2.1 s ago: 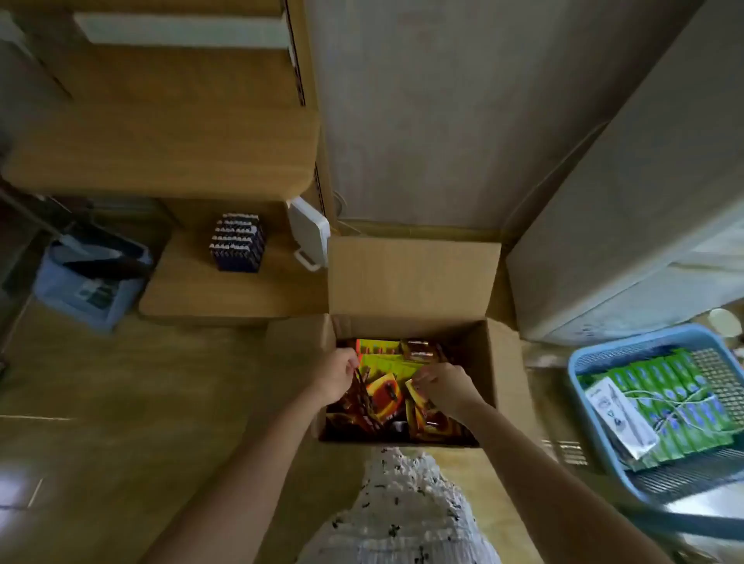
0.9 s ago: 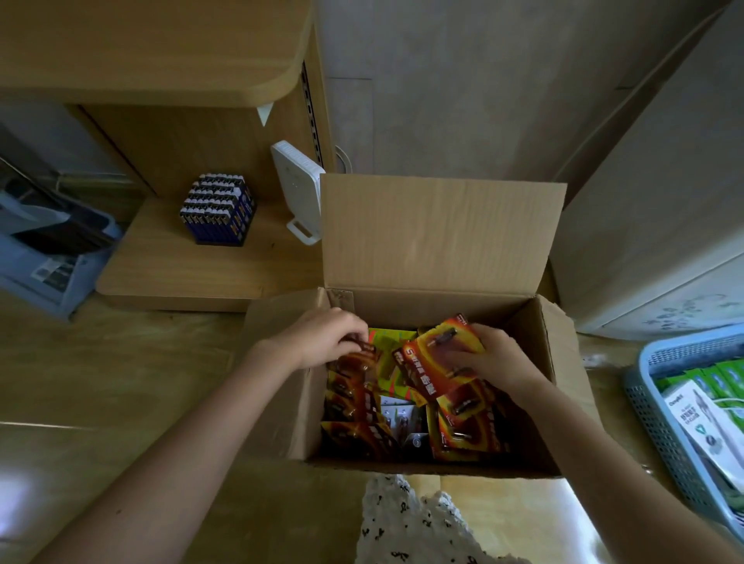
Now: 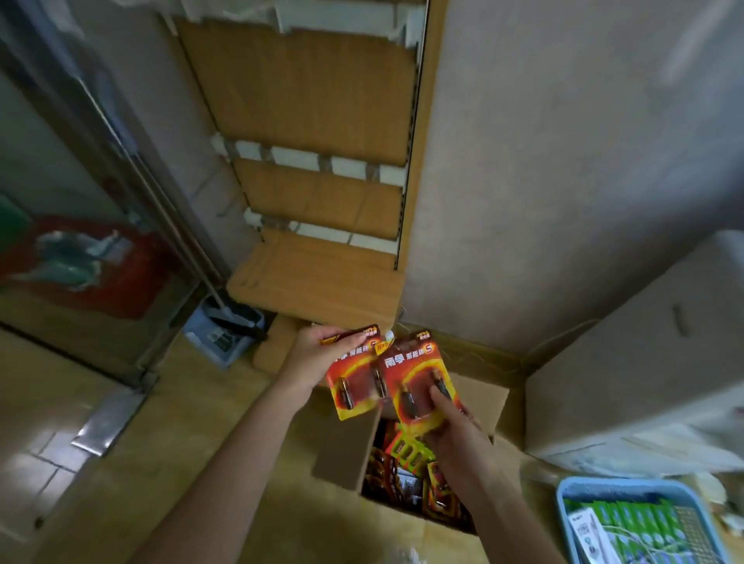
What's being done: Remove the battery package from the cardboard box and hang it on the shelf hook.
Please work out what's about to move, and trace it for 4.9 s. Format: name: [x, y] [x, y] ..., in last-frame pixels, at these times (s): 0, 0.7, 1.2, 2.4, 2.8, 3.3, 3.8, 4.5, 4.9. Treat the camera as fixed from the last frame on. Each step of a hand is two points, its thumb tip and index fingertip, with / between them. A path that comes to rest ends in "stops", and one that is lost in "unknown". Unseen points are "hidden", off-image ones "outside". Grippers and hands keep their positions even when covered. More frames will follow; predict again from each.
red two-battery pack: [355, 376] [128, 213] [61, 84] [145, 36] [175, 27] [171, 16] stops
red two-battery pack: [418, 381] [167, 226] [127, 90] [227, 37] [261, 35] [262, 23] stops
left hand: [367, 335]/[362, 339] [107, 180]/[146, 192] [17, 56]/[51, 70] [107, 7]/[130, 19] [150, 5]/[168, 19] [177, 122]/[190, 130] [345, 314]/[346, 323] [413, 437]/[417, 444] [438, 437]/[438, 427]
right hand: [425, 393]/[415, 382] [173, 232]/[196, 239] [143, 117]/[175, 124] [230, 61]/[263, 86] [258, 58]/[286, 87] [278, 151]/[290, 148] [412, 362]/[409, 356] [457, 476]/[451, 474] [444, 468]/[448, 475]

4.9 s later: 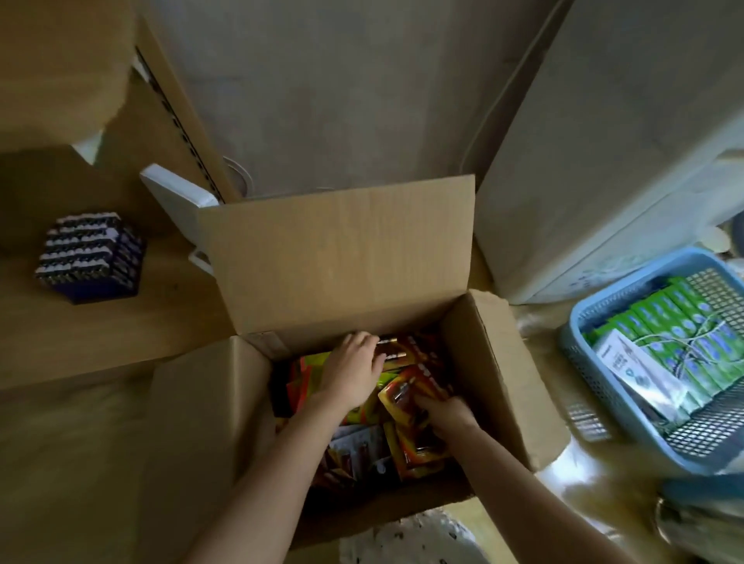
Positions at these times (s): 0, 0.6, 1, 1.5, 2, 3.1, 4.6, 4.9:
red two-battery pack: [394, 351] [407, 356] [408, 363] [399, 365] [298, 260] hidden hidden hidden
red two-battery pack: [406, 395] [429, 414] [436, 416] [441, 418] [462, 284] hidden hidden hidden
left hand: [385, 349]/[379, 333] [402, 362]/[392, 340] [412, 373]/[389, 339] [410, 385]/[380, 337] [327, 280]/[310, 262] unknown
right hand: [413, 394]/[424, 400] [424, 404]/[426, 399] [433, 407]/[435, 403] [437, 411]/[440, 405] [450, 293]/[463, 276] unknown

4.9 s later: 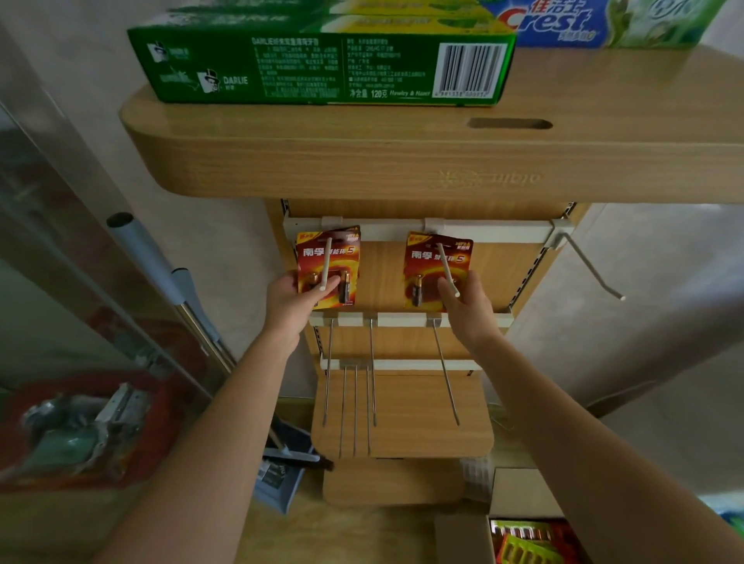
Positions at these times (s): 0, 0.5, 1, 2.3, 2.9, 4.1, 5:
red two-battery pack: [328, 271] [327, 250] stops
red two-battery pack: [437, 273] [431, 259] stops
red two-battery pack: hidden hidden hidden hidden [538, 554] [614, 556] [367, 396]
red two-battery pack: outside outside outside outside outside outside [482, 399]
left hand: [338, 275]/[326, 269] [355, 361]/[351, 355] [546, 494]/[540, 494] outside [531, 556]/[529, 549] [604, 563]/[592, 541] [359, 405]/[355, 389]
right hand: [441, 278]/[446, 272] [468, 377]/[466, 361] [635, 522]/[617, 509] outside outside [668, 535]/[656, 513] [498, 367]/[484, 353]

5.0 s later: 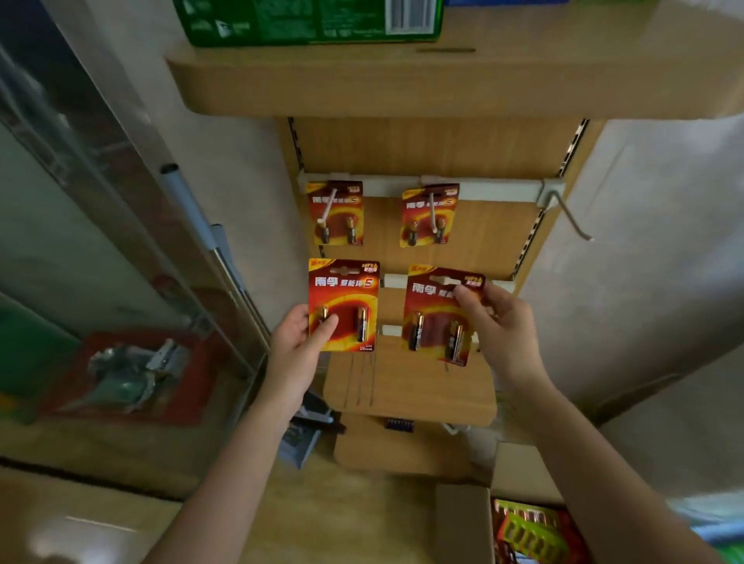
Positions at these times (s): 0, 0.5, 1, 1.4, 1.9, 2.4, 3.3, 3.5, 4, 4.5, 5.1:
red two-battery pack: [344, 305] [325, 259] [330, 246] [334, 236] [335, 222] [328, 218] stops
red two-battery pack: [442, 314] [421, 271] [427, 263] [434, 258] [429, 226] [418, 223] stops
long green and red battery card: hidden hidden hidden hidden hidden hidden [578, 523] [578, 523] [538, 519] [557, 515] [550, 509]
left hand: [339, 314]/[337, 302] [310, 262]/[310, 252] [318, 247]/[317, 235] [325, 233]/[324, 223] [328, 222]/[325, 223] [364, 301]/[366, 301] [562, 516]/[563, 523] [554, 523]/[555, 529] [540, 540]/[544, 526] [532, 505]/[531, 501] [522, 500]/[527, 501]
right hand: [458, 287]/[454, 283] [440, 237]/[441, 236] [438, 236]/[437, 239] [445, 230]/[443, 233] [444, 203]/[444, 203] [477, 320]/[471, 312] [650, 545]/[634, 539] [622, 546]/[609, 540] [587, 548]/[569, 531] [573, 546]/[566, 528] [567, 546]/[568, 542]

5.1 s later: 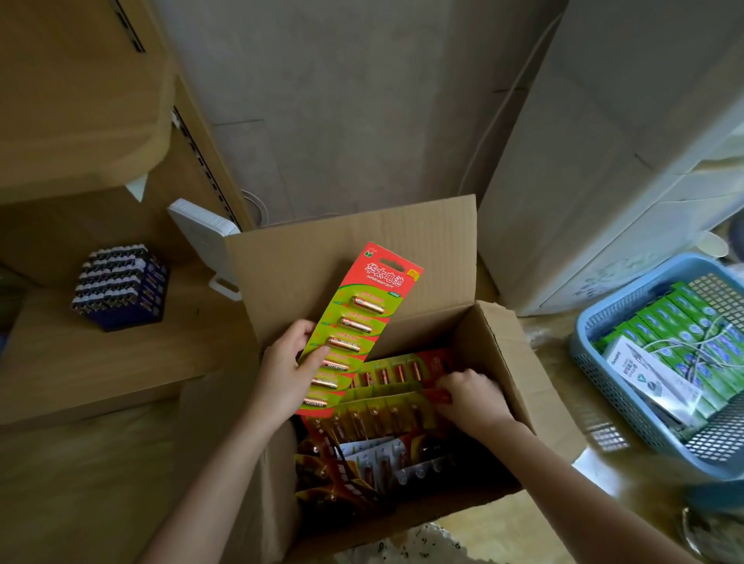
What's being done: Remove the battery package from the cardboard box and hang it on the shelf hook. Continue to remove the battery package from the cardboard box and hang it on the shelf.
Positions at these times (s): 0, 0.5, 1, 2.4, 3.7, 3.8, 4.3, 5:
long green and red battery card: [352, 330] [217, 215] hidden hidden outside stops
long green and red battery card: [381, 417] [502, 159] hidden hidden outside outside stops
left hand: [327, 346]/[330, 341] [226, 291]/[228, 273] unknown
right hand: [433, 395]/[437, 388] [421, 255]/[434, 265] unknown

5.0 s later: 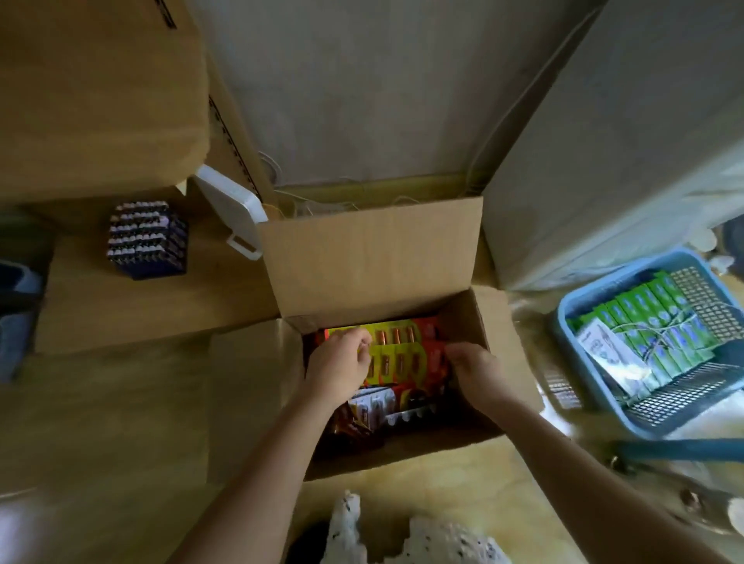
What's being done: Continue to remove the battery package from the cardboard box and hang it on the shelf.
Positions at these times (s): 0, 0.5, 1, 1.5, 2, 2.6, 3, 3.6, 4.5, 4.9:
long green and red battery card: [384, 335] [362, 336] [360, 341] [380, 335] [313, 337] outside hidden outside outside outside
long green and red battery card: [396, 365] [403, 364] [389, 368] [383, 361] [421, 325] hidden hidden hidden outside outside
left hand: [367, 344]/[372, 340] [397, 332]/[407, 313] [401, 343]/[399, 337] [366, 342]/[372, 343] [279, 347]/[286, 351] unknown
right hand: [454, 355]/[437, 352] [433, 350]/[424, 332] [440, 355]/[432, 353] [411, 354]/[417, 343] [417, 284]/[424, 272] unknown

